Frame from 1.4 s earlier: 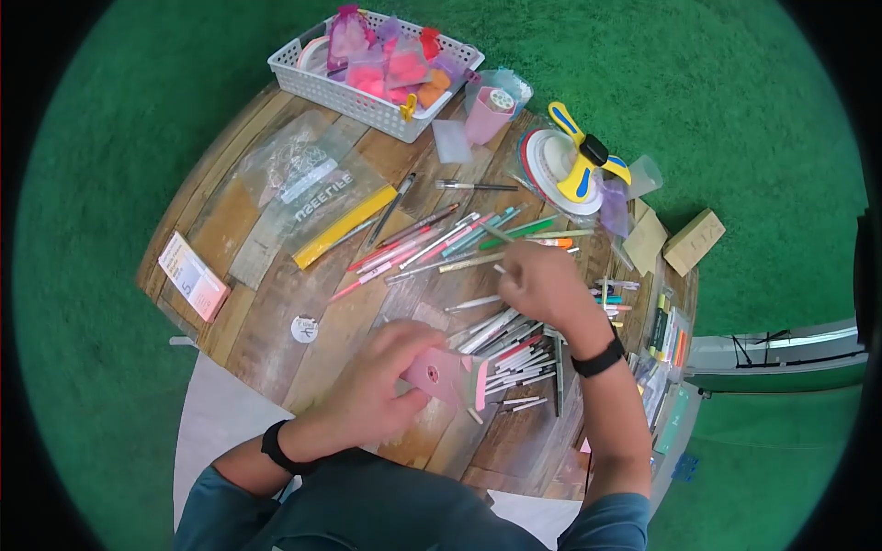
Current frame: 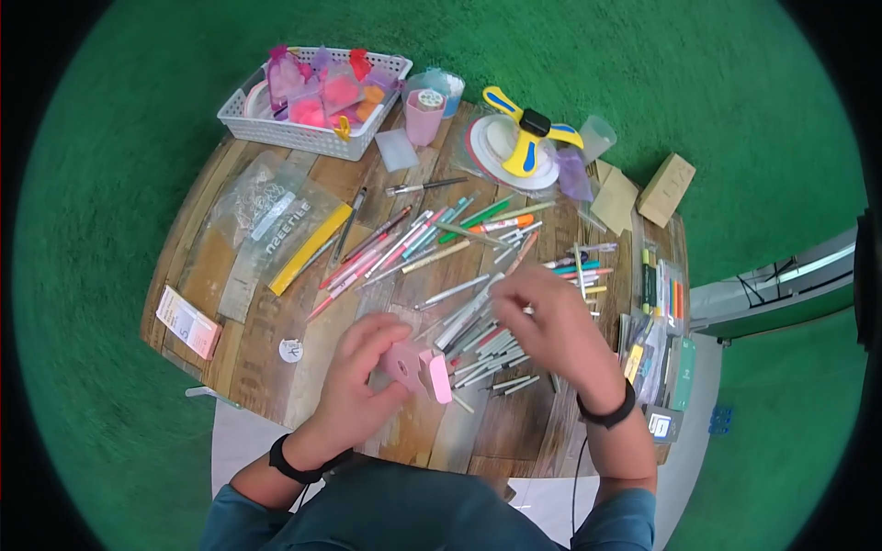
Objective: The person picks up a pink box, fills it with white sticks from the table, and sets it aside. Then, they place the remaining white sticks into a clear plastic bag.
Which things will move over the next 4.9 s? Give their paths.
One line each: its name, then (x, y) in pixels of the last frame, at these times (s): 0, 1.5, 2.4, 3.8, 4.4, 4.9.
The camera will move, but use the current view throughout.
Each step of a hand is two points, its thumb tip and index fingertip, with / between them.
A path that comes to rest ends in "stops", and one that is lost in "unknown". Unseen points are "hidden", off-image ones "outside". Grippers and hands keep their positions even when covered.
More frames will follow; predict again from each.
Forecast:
pink box: (418, 371) (434, 391) (422, 394) (416, 385) (432, 377) (421, 361)
white stick: hidden hidden hidden (472, 414) (465, 398) hidden
left hand: (407, 384)/(405, 330) (420, 410)/(427, 358) (409, 409)/(418, 354) (416, 393)/(411, 347) (432, 394)/(428, 342) (397, 373)/(402, 320)
right hand: (503, 309)/(499, 299) (502, 248)/(501, 244) (505, 252)/(513, 248) (482, 436)/(488, 422) (483, 425)/(488, 401) (504, 382)/(507, 362)

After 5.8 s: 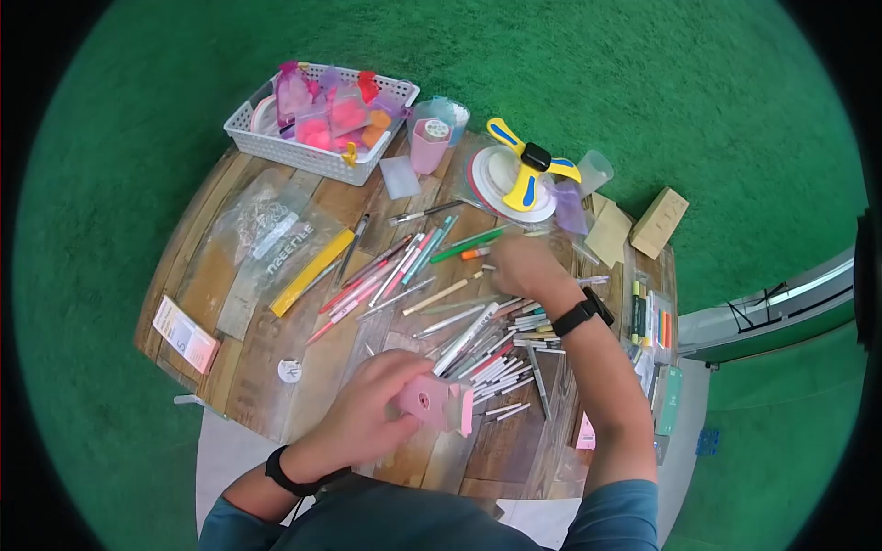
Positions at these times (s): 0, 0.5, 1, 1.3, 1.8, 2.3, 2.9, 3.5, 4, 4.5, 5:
pink box: (436, 402) (437, 390) (445, 392) (443, 391) (449, 418) (428, 396) (444, 417) (336, 323) (363, 346) (387, 362) (403, 374)
thick white marker: (466, 337) (466, 337) (466, 337) (466, 337) (466, 337) (466, 337) (466, 337) (466, 337) (447, 315) stops
slim white pen: (449, 321) (449, 321) (449, 321) (449, 321) (449, 321) (449, 321) (449, 321) (449, 321) (440, 302) stops
white stick: (491, 267) (522, 426) (492, 410) hidden hidden hidden hidden hidden hidden hidden hidden
white stick: hidden (539, 280) (539, 280) (539, 280) (514, 270) (542, 382) (487, 436) hidden hidden hidden hidden
white stick: hidden hidden hidden hidden hidden hidden hidden hidden (449, 341) (449, 341) (477, 363)
left hand: (417, 418)/(428, 368) (432, 420)/(440, 358) (443, 415)/(445, 359) (442, 427)/(438, 367) (433, 441)/(446, 386) (413, 418)/(421, 366) (436, 431)/(451, 389) (377, 373)/(342, 299) (382, 387)/(360, 321) (399, 401)/(380, 334) (400, 408)/(392, 347)
right hand: (502, 270)/(504, 264) (504, 444)/(512, 435) (476, 426)/(485, 401) (555, 336)/(556, 325) (522, 276)/(521, 274) (557, 390)/(552, 383) (478, 451)/(482, 429) (497, 376)/(493, 363) (495, 338)/(487, 328) (474, 321)/(477, 321) (479, 335)/(481, 332)

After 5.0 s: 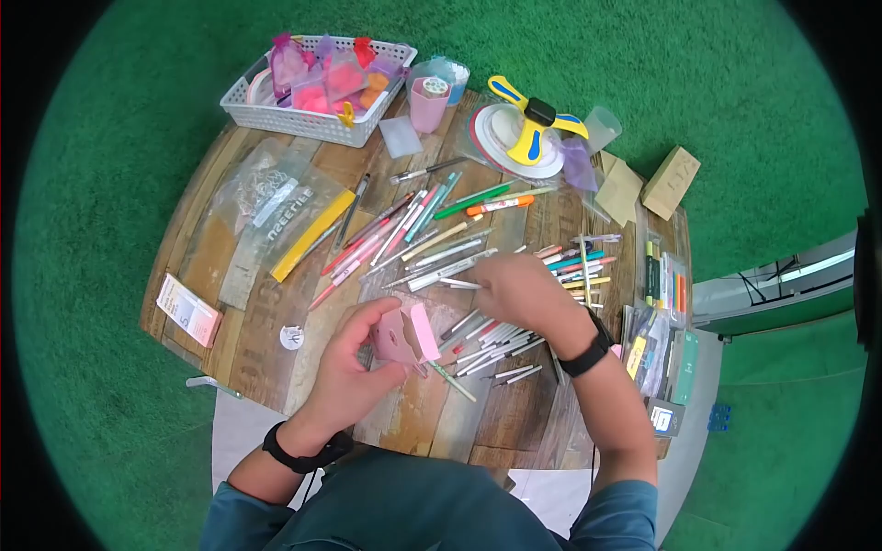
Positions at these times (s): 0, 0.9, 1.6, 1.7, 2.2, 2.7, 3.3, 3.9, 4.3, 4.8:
pink box: (405, 333) (435, 358) (441, 365) (440, 367) (448, 380) (427, 340) (427, 363) (434, 363) (432, 372) (450, 368)
white stick: (483, 319) (546, 365) (538, 412) (525, 423) (483, 405) hidden hidden hidden hidden hidden
white stick: (460, 282) (474, 287) (474, 287) (474, 287) (474, 287) (474, 287) (461, 291) (478, 385) hidden hidden
left hand: (403, 370)/(393, 305) (431, 381)/(426, 319) (437, 385)/(439, 325) (431, 386)/(436, 327) (440, 397)/(450, 341) (436, 382)/(426, 310) (413, 384)/(418, 328) (426, 385)/(425, 327) (429, 393)/(440, 341) (440, 398)/(448, 336)
right hand: (486, 292)/(489, 289) (529, 368)/(515, 351) (513, 422)/(519, 384) (501, 429)/(508, 399) (476, 417)/(491, 379) (529, 364)/(537, 337) (467, 294)/(478, 287) (510, 407)/(503, 394) (472, 412)/(477, 382) (494, 426)/(489, 403)

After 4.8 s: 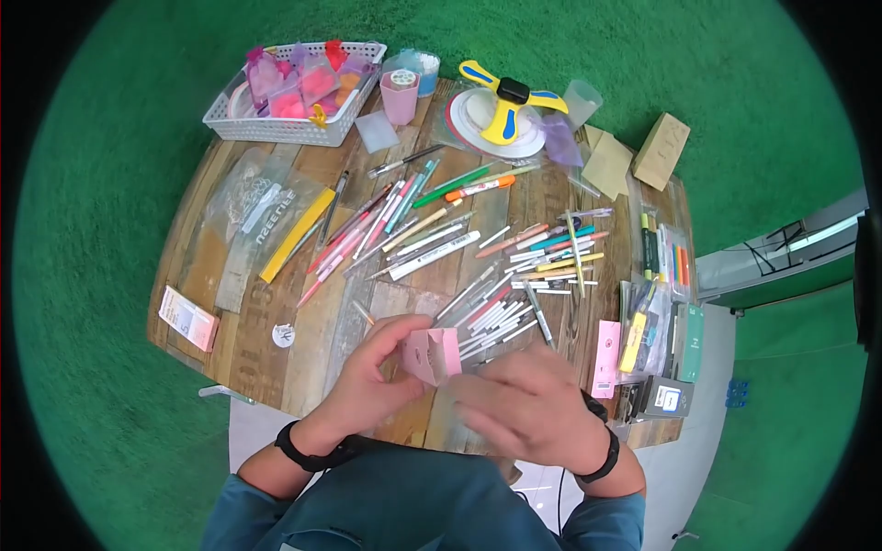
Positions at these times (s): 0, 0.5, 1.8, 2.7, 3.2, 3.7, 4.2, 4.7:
pink box: (431, 354) (408, 347) (440, 360) (417, 333) (419, 345) (426, 362) (438, 370) (446, 365)
white stick: (493, 237) (490, 240) (466, 362) hidden hidden hidden hidden hidden
white stick: hidden hidden hidden hidden hidden (545, 280) (501, 404) (470, 385)
left hand: (424, 386)/(426, 322) (396, 370)/(392, 310) (439, 385)/(439, 325) (425, 368)/(412, 303) (419, 376)/(410, 312) (409, 372)/(412, 322) (427, 380)/(429, 331) (432, 377)/(439, 330)
right hand: (468, 411)/(456, 386) (510, 237)/(508, 235) (479, 371)/(479, 353) (559, 315)/(557, 306) (549, 294)/(553, 292) (556, 292)/(551, 271) (496, 414)/(498, 396) (484, 398)/(485, 385)

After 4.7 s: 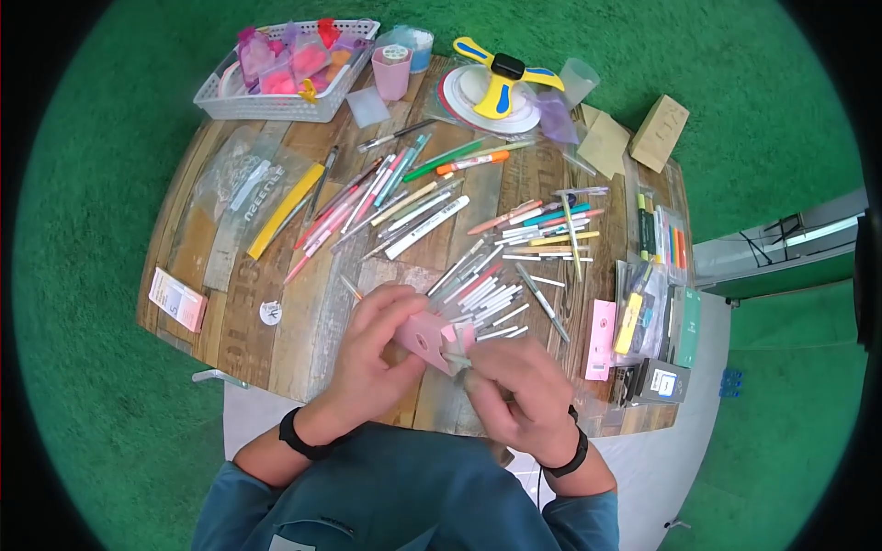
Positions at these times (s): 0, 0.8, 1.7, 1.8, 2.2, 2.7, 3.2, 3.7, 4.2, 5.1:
pink box: (434, 340) (412, 323) (411, 332) (419, 333) (433, 336) (431, 340) (378, 286) (412, 327) (437, 341) (438, 336)
white stick: (514, 333) (514, 333) (517, 313) (523, 305) (476, 363) hidden hidden hidden hidden hidden
white stick: hidden hidden (509, 345) (509, 345) (509, 345) (500, 348) (492, 351) (504, 352) (488, 362) hidden
left hand: (420, 353)/(426, 304) (416, 359)/(405, 293) (401, 358)/(404, 299) (403, 355)/(412, 299) (417, 354)/(429, 301) (423, 367)/(430, 303) (395, 325)/(376, 258) (403, 355)/(399, 293) (421, 357)/(431, 304) (427, 368)/(434, 304)
right hand: (473, 375)/(474, 360) (537, 326)/(542, 303) (534, 325)/(539, 319) (542, 335)/(543, 329) (512, 389)/(509, 383) (484, 353)/(492, 312) (514, 360)/(513, 357) (507, 372)/(504, 356) (506, 385)/(506, 369) (477, 359)/(479, 292)

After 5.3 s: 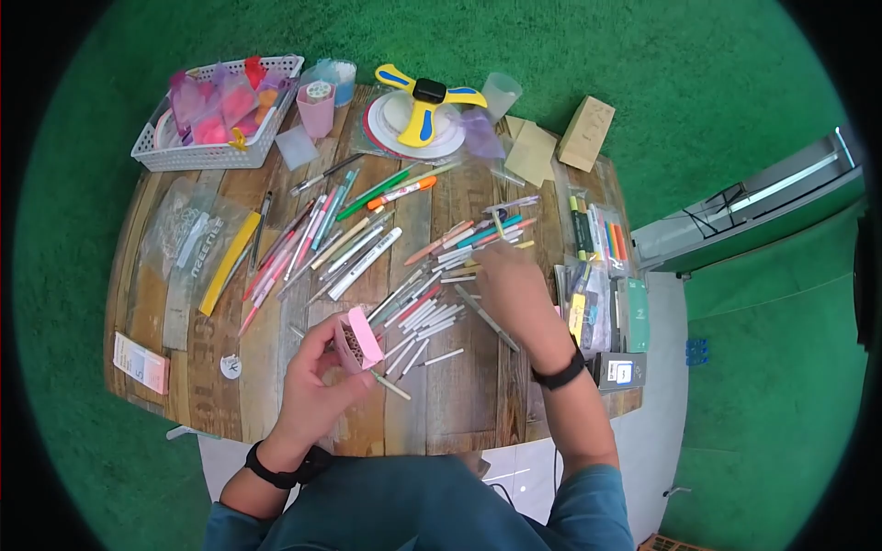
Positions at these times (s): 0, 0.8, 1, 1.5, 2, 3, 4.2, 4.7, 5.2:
pink box: (357, 340) (346, 337) (342, 334) (359, 351) (389, 351) (385, 360) (359, 335) (364, 349) (382, 357)
white stick: hidden hidden hidden (440, 245) (461, 331) hidden hidden hidden hidden
white stick: hidden hidden hidden (437, 258) (437, 258) (437, 258) (437, 253) (442, 245) (419, 388)
left hand: (369, 381)/(353, 319) (360, 378)/(340, 315) (356, 373)/(335, 313) (364, 381)/(346, 322) (386, 378)/(373, 321) (391, 388)/(381, 328) (376, 374)/(352, 310) (368, 376)/(347, 313) (377, 376)/(368, 321)
right hand: (477, 278)/(472, 259) (457, 258)/(457, 251) (451, 258)/(454, 256) (453, 260)/(434, 234) (456, 349)/(480, 300) (419, 370)/(418, 356) (457, 256)/(458, 250) (454, 261)/(460, 259) (447, 407)/(438, 400)

